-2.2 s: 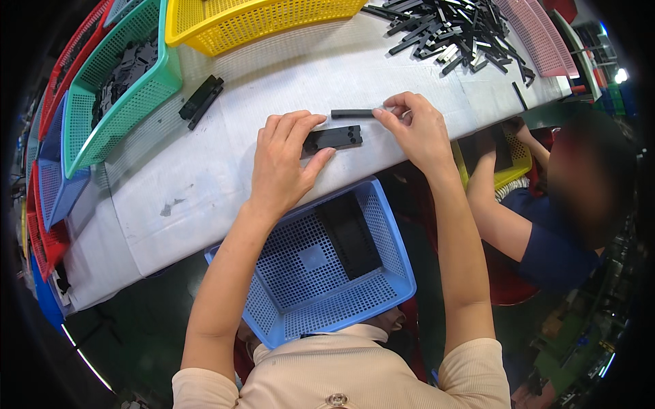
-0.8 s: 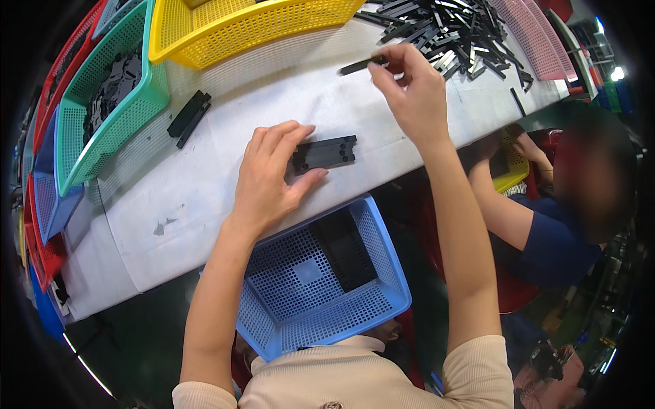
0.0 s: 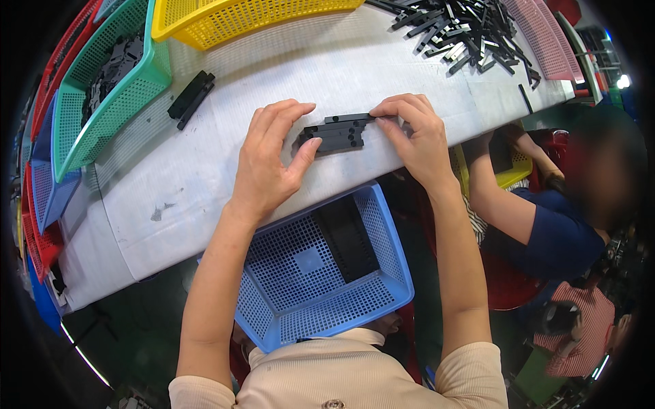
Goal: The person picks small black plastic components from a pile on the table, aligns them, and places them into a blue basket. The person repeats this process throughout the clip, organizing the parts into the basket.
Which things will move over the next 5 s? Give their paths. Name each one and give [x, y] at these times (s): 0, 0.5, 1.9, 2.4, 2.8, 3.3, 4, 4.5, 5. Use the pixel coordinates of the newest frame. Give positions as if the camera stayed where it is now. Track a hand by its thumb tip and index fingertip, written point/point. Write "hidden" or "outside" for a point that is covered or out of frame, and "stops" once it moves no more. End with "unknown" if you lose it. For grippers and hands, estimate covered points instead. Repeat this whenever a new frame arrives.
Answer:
black plastic strip: [350, 118] [333, 120] [327, 121] [327, 121] [327, 121] [327, 121] hidden hidden hidden
black plastic strip: hidden hidden [408, 79] [359, 82] [365, 78] [328, 113] hidden hidden hidden
left hand: [312, 144]/[310, 108] [319, 159]/[315, 107] [302, 166]/[292, 123] [302, 165]/[295, 124] [301, 166]/[296, 124] [313, 159]/[296, 97] [322, 292]/[326, 278] [323, 290]/[331, 273] [332, 288]/[334, 271]
right hand: [381, 122]/[377, 112] [361, 147]/[363, 103] [419, 100]/[425, 87] [380, 92]/[382, 89] [380, 92]/[381, 84] [359, 111]/[346, 102] [383, 297]/[380, 277] [345, 317]/[358, 290] [358, 294]/[365, 272]

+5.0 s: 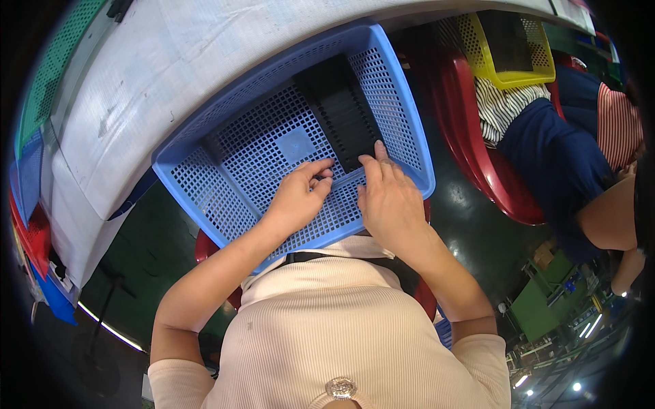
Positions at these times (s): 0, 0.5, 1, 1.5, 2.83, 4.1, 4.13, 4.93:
black plastic strip: [362, 164] [362, 164] [359, 163] [348, 157] [361, 158] [361, 167] stops
left hand: [328, 182]/[330, 162] [333, 180]/[334, 160] [334, 182]/[335, 161] [323, 179]/[321, 156] [322, 167]/[323, 169] [340, 187]/[346, 175] stops
right hand: [361, 188]/[369, 159] [378, 178]/[377, 152] [376, 171]/[378, 147] [376, 169]/[374, 146] [403, 159]/[398, 147] [370, 182]/[363, 167] [368, 182]/[361, 168] [364, 170]/[359, 161]

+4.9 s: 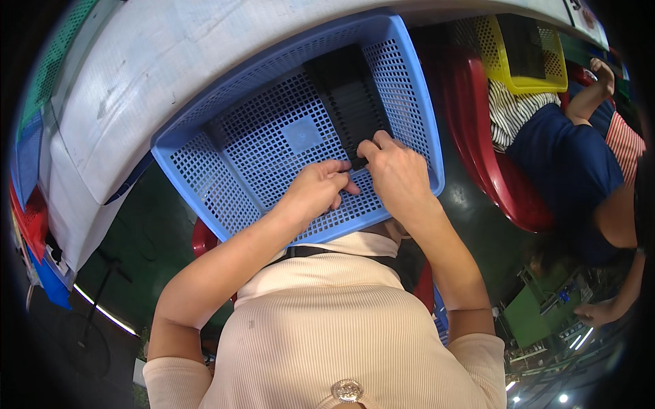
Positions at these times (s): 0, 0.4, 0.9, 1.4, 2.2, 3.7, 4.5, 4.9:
black plastic strip: hidden hidden hidden hidden hidden outside outside [356, 77]
left hand: [345, 179]/[350, 166] [347, 183]/[352, 168] [352, 170]/[351, 166] [342, 170]/[337, 167] [342, 161]/[342, 164] outside outside [286, 55]/[280, 41]
right hand: [372, 164]/[367, 155] [370, 163]/[364, 155] [373, 168]/[370, 161] [380, 181]/[379, 177] [364, 185]/[378, 174] outside outside [466, 9]/[470, 0]

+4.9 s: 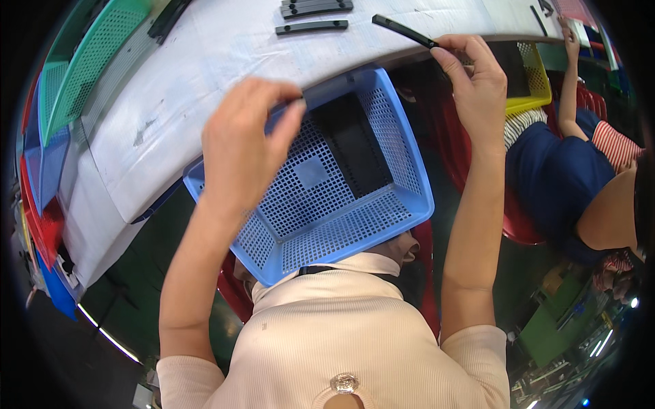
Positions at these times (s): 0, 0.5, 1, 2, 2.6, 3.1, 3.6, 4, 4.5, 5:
black plastic strip: [405, 32] [438, 47] [430, 52] [317, 142] [291, 127] stops
black plastic strip: [350, 122] [383, 193] [374, 194] stops
black plastic strip: [316, 4] [316, 4] [316, 4] [316, 4] [316, 4] [316, 4] [316, 4] [315, 4] [315, 5] [314, 17]
left hand: [296, 107]/[290, 96] [363, 202]/[359, 192] [347, 210]/[340, 208] [279, 170]/[285, 165] [274, 155]/[282, 151] [282, 150]/[285, 143] [280, 150]/[277, 144] [290, 173]/[291, 158] [290, 30]/outside [289, 41]/[280, 3]
right hand: [436, 50]/[439, 41] [460, 69]/[466, 65] [450, 68]/[454, 62] [348, 141]/[353, 135] [314, 122]/[316, 115] [329, 121]/[333, 116] [333, 27]/[332, 8] [338, 26]/outside [347, 24]/outside [344, 37]/[347, 1]

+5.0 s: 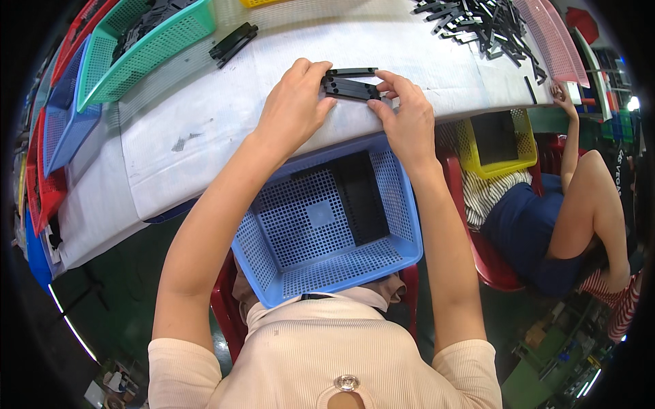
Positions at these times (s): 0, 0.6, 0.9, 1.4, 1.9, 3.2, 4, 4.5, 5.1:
black plastic strip: [351, 95] [345, 100] [339, 127] [310, 187] [311, 186] hidden hidden hidden hidden
black plastic strip: [352, 89] [346, 95] [339, 121] [309, 182] [309, 180] hidden hidden hidden hidden
black plastic strip: [352, 84] [347, 89] [339, 115] [307, 176] [308, 175] hidden hidden hidden hidden
black plastic strip: [352, 72] [353, 71] [353, 71] [353, 71] [353, 71] [356, 70] [307, 195] [317, 187] hidden
left hand: [328, 98]/[328, 64] [329, 104]/[330, 82] [315, 131]/[319, 110] [297, 203]/[294, 186] [286, 192]/[284, 185] [324, 196]/[326, 183] [285, 206]/[282, 191] [305, 207]/[298, 192] [297, 198]/[292, 182]
right hand: [371, 104]/[379, 74] [361, 109]/[365, 87] [361, 132]/[361, 109] [325, 191]/[322, 177] [328, 211]/[323, 194] [361, 77]/[360, 68] [315, 198]/[312, 194] [352, 212]/[344, 202] [333, 210]/[330, 196]

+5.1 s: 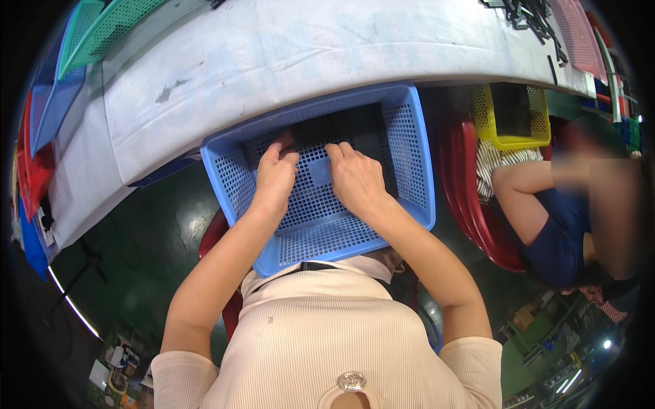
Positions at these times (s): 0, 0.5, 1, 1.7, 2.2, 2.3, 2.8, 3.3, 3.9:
black plastic strip: hidden hidden hidden hidden hidden outside outside [332, 9] [316, 38]
left hand: [296, 154]/[291, 137] [317, 166]/[338, 155] [349, 38]/[364, 33] [357, 42]/[374, 38] [357, 42]/[375, 37] [356, 39]/[375, 34] [336, 26]/[356, 13] [331, 20]/outside [290, 56]/[290, 35]
right hand: [336, 168]/[333, 153] [368, 136]/[366, 121] outside outside outside outside outside outside outside

